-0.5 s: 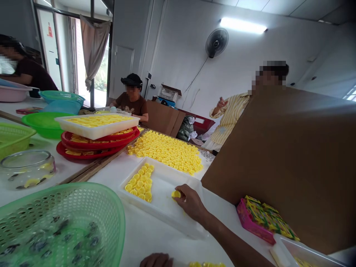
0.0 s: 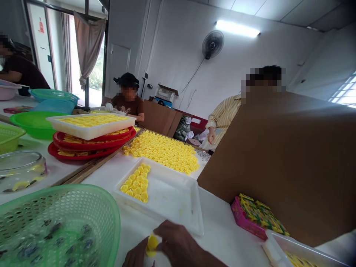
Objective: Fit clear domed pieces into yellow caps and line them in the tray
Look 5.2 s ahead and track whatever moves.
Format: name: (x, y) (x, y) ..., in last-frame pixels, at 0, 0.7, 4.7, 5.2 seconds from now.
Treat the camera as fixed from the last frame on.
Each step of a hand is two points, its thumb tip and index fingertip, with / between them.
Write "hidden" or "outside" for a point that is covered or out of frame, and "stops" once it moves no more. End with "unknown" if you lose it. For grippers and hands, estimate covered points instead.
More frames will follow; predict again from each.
handful of yellow caps: hidden hidden (170, 191) outside
right hand: (160, 242)/(154, 235) (183, 210)/(176, 214) (168, 197)/(167, 191) outside

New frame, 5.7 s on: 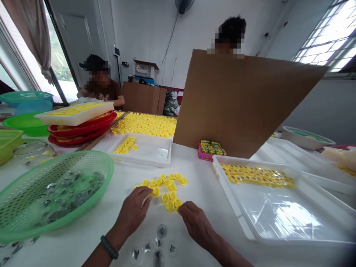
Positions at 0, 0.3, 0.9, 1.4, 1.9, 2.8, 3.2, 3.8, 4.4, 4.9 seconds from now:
clear domed piece: (172, 248) (180, 241) (195, 226) (193, 226) (190, 239) (202, 227) (197, 231) (188, 237) (196, 234) (194, 230)
yellow cap: (170, 206) (170, 206) (170, 206) (170, 206) (170, 206) (174, 215) (180, 221) (177, 219) (176, 219) (189, 232)
left hand: (150, 195)/(154, 188) (167, 206)/(171, 195) (193, 225)/(194, 224) (193, 229)/(189, 234) (188, 241)/(187, 243) (169, 218)/(178, 212) (177, 224)/(185, 215) (190, 234)/(184, 242) (175, 221)/(171, 218) (182, 234)/(188, 229)
right hand: (182, 212)/(176, 213) (176, 260)/(177, 265) (201, 223)/(197, 230) (198, 223)/(192, 221) (191, 232)/(192, 236) (203, 227)/(197, 221) unknown

